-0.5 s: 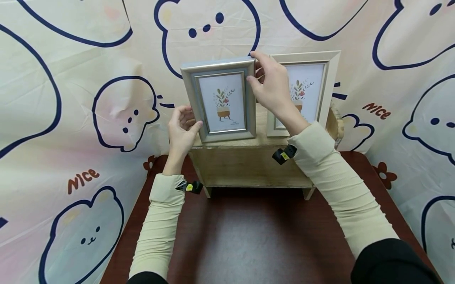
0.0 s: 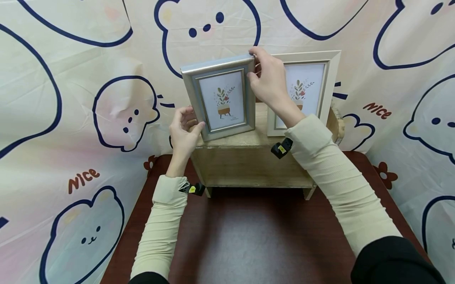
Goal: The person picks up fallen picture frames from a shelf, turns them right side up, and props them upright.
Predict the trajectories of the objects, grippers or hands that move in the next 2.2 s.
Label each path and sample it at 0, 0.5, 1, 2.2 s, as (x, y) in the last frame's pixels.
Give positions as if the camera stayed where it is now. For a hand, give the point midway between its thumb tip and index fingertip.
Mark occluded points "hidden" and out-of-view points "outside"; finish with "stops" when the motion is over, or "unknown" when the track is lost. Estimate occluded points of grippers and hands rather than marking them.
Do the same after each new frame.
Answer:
left hand: (194, 116) (198, 119) (201, 122) (208, 124)
right hand: (245, 61) (245, 58) (246, 57) (229, 57)

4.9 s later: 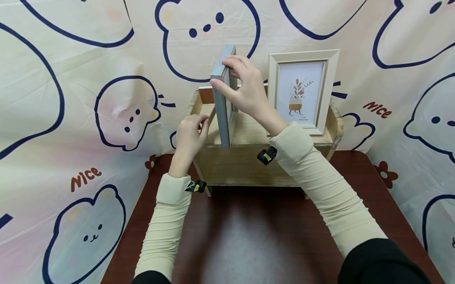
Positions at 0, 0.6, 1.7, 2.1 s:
silver-gray picture frame: (225, 99) (221, 99) (207, 105) (208, 100)
left hand: (203, 118) (194, 116) (186, 124) (179, 109)
right hand: (213, 72) (205, 72) (177, 76) (189, 55)

